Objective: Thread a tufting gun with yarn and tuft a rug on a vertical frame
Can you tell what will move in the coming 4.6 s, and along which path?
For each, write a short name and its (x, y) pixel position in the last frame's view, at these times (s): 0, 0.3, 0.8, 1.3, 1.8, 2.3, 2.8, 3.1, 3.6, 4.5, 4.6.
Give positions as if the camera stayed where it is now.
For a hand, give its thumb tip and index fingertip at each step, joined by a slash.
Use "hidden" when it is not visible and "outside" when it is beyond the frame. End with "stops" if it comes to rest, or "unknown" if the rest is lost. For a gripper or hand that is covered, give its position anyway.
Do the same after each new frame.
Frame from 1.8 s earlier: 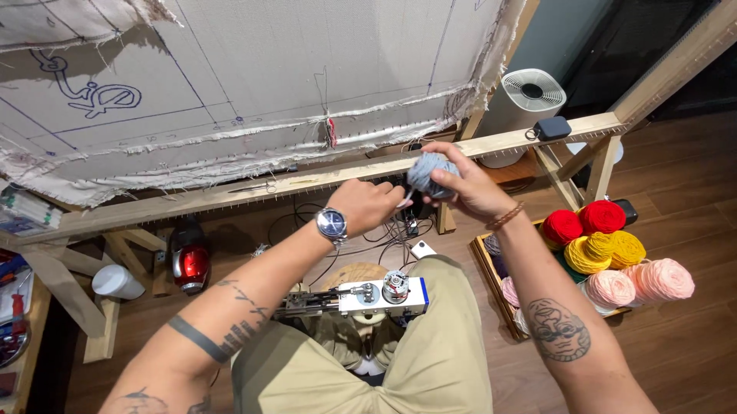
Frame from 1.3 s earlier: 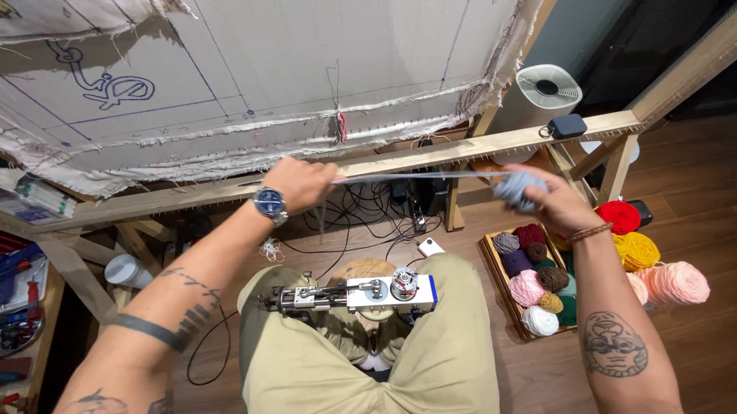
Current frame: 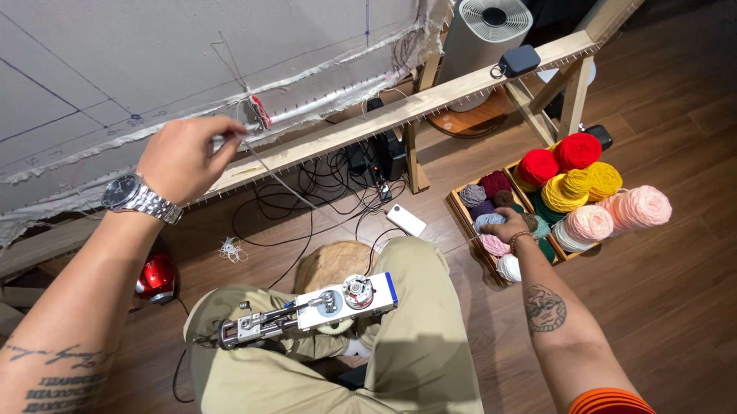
grey-blue yarn ball: (488, 223) (472, 364) (472, 364) (472, 364) (472, 364) hidden hidden hidden hidden hidden hidden
grey-blue yarn strand: (263, 163) (304, 144) (348, 158) (316, 165) (273, 149) (245, 168) (188, 182) (151, 198) (140, 206) (143, 173) (144, 171)
left hand: (240, 140)/(245, 136) (282, 128)/(296, 115) (335, 149)/(344, 135) (266, 154)/(270, 144) (251, 131)/(236, 111) (242, 164)/(244, 166) (188, 190)/(191, 191) (157, 183)/(158, 182) (129, 172)/(133, 170) (152, 162)/(158, 161) (155, 162)/(161, 160)
right hand: (481, 227)/(495, 213) (489, 195)/(507, 184) (349, 185)/(339, 170) (356, 174)/(350, 159) (287, 162)/(277, 165) (226, 154)/(225, 159) (184, 171)/(187, 174) (200, 176)/(197, 174) (206, 178)/(209, 178) (191, 170)/(197, 191) (191, 170)/(196, 189)

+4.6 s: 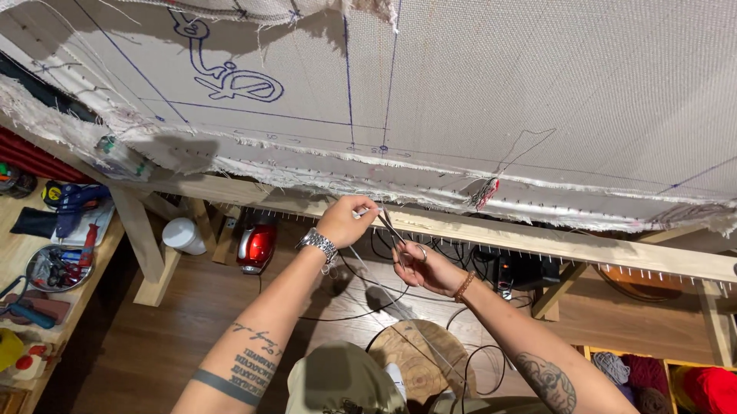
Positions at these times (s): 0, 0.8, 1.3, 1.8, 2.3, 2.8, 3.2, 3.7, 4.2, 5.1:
grey-blue yarn strand: (359, 214) (328, 220) (327, 221) (329, 221) (328, 222) (326, 222) (326, 221) (320, 217) (322, 221) (479, 222)
small metal scissors: (394, 233) (365, 244) (361, 235) (362, 240) (359, 242) (358, 242) (357, 240) (375, 224) (360, 208) hidden
left hand: (376, 212)/(379, 210) (337, 220)/(341, 220) (338, 222)/(341, 221) (341, 222)/(343, 222) (337, 226)/(340, 225) (335, 226)/(339, 225) (335, 227)/(341, 225) (325, 220)/(326, 216) (324, 223)/(331, 219) (487, 223)/(483, 185)
right hand: (407, 242)/(393, 257) (368, 261)/(373, 262) (366, 246)/(366, 257) (364, 257)/(366, 262) (362, 258)/(366, 265) (360, 257)/(364, 263) (363, 250)/(364, 263) (389, 244)/(389, 234) (379, 219)/(373, 214) (486, 217)/(482, 204)

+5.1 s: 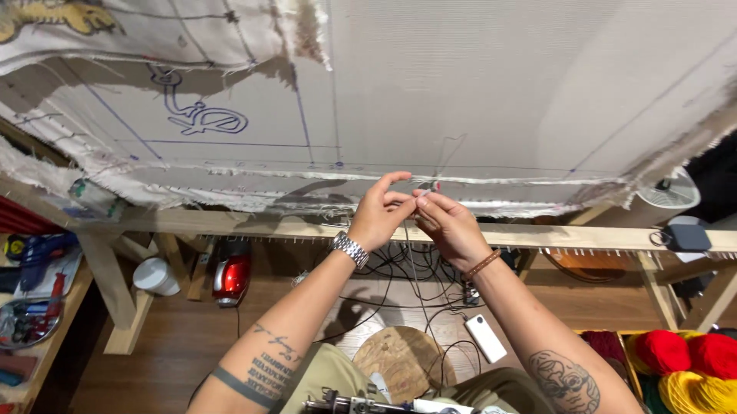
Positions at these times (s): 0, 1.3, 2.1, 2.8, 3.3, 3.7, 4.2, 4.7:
grey-blue yarn strand: (412, 205) (500, 338) outside outside outside outside outside outside
wire yarn threader with red tassel: (435, 184) (349, 362) (319, 398) hidden hidden hidden hidden hidden
left hand: (416, 203)/(411, 176) (495, 321)/(486, 341) outside outside outside outside outside outside
right hand: (417, 201)/(414, 192) (509, 350)/(537, 348) outside outside outside outside outside outside

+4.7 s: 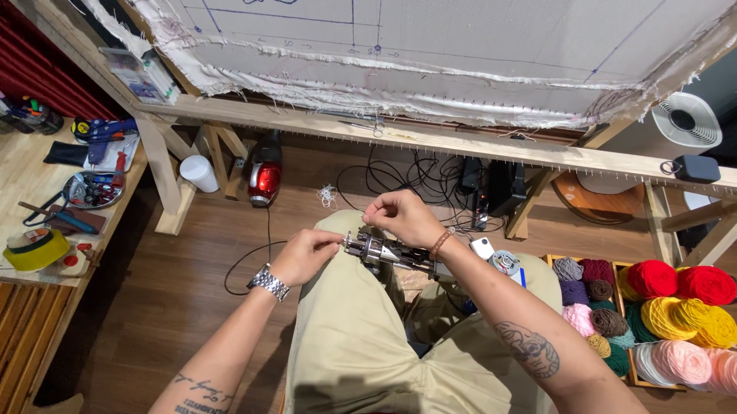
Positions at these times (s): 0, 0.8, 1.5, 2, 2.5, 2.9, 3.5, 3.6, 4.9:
grey-blue yarn strand: (368, 216) (351, 233) (346, 237) (345, 238) (352, 208) (369, 209) (378, 221) (382, 223) (373, 226)
white and metal tufting gun: (419, 260) (419, 260) (419, 260) (419, 260) (419, 260) (419, 260) (419, 260) (419, 260) (434, 264)
left hand: (334, 247)/(345, 240) (342, 245)/(342, 227) (338, 242)/(341, 234) (335, 243)/(340, 236) (327, 227)/(338, 216) (372, 214)/(371, 199) (362, 215)/(363, 209) (364, 215)/(365, 209) (354, 221)/(358, 216)
right hand: (365, 222)/(366, 218) (358, 234)/(355, 233) (355, 241)/(357, 240) (355, 242)/(357, 241) (365, 213)/(357, 211) (379, 220)/(382, 209) (511, 245)/(509, 213) (509, 313)/(513, 255) (450, 341)/(465, 302)

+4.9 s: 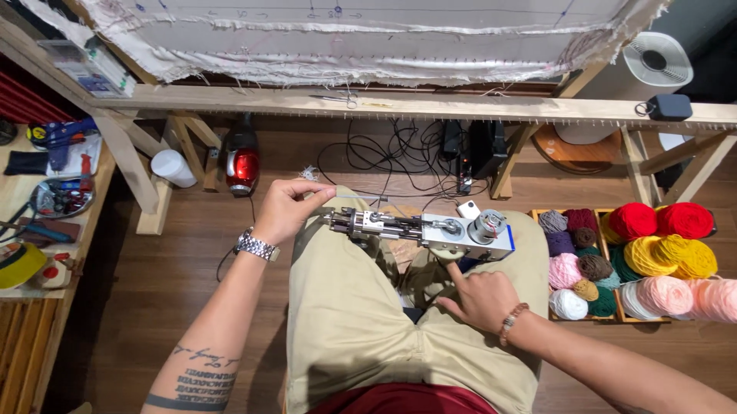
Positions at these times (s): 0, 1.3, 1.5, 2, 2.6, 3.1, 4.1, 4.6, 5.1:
grey-blue yarn strand: (351, 197) (354, 186) (358, 185) (335, 154) (327, 166) (332, 170) (329, 215) stops
white and metal tufting gun: (419, 229) (421, 230) (404, 231) stops
left hand: (332, 194)/(334, 187) (334, 183)/(337, 177) (343, 179)/(345, 172) (314, 183)/(319, 186) (310, 226)/(325, 217) (321, 230)/(321, 219) (324, 231)/(325, 202) (323, 233)/(331, 204) (324, 230)/(333, 203)
right hand: (441, 301)/(453, 263) (489, 219)/(493, 174) (409, 186)/(401, 163) (345, 165)/(341, 164) (340, 169)/(334, 171) (340, 180)/(334, 179) (334, 217)/(335, 216) stops

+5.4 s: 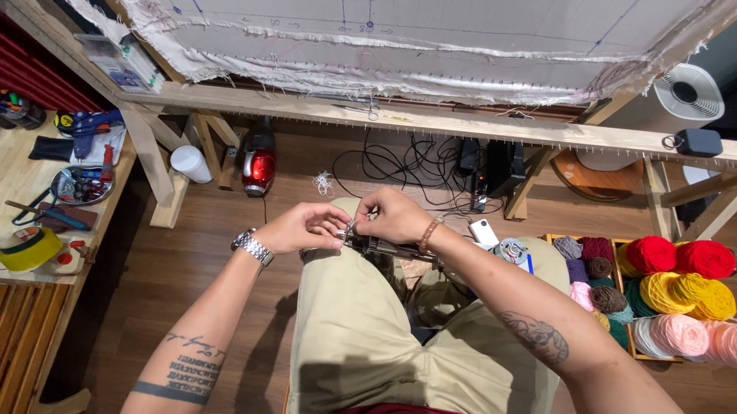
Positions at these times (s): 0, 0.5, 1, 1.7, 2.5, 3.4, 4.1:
grey-blue yarn strand: (350, 227) (373, 205) (373, 211) (367, 211) (345, 232) (322, 236) (329, 230)
left hand: (342, 249)/(351, 220) (361, 224)/(366, 216) (362, 225)/(366, 203) (362, 218)/(365, 217) (333, 246)/(336, 249) (296, 242)/(298, 242) (341, 174)/(344, 160)
right hand: (352, 228)/(357, 226) (381, 207)/(365, 204) (365, 219)/(356, 212) (374, 210)/(361, 207) (354, 227)/(348, 227) (353, 230)/(347, 217) (348, 155)/(346, 143)

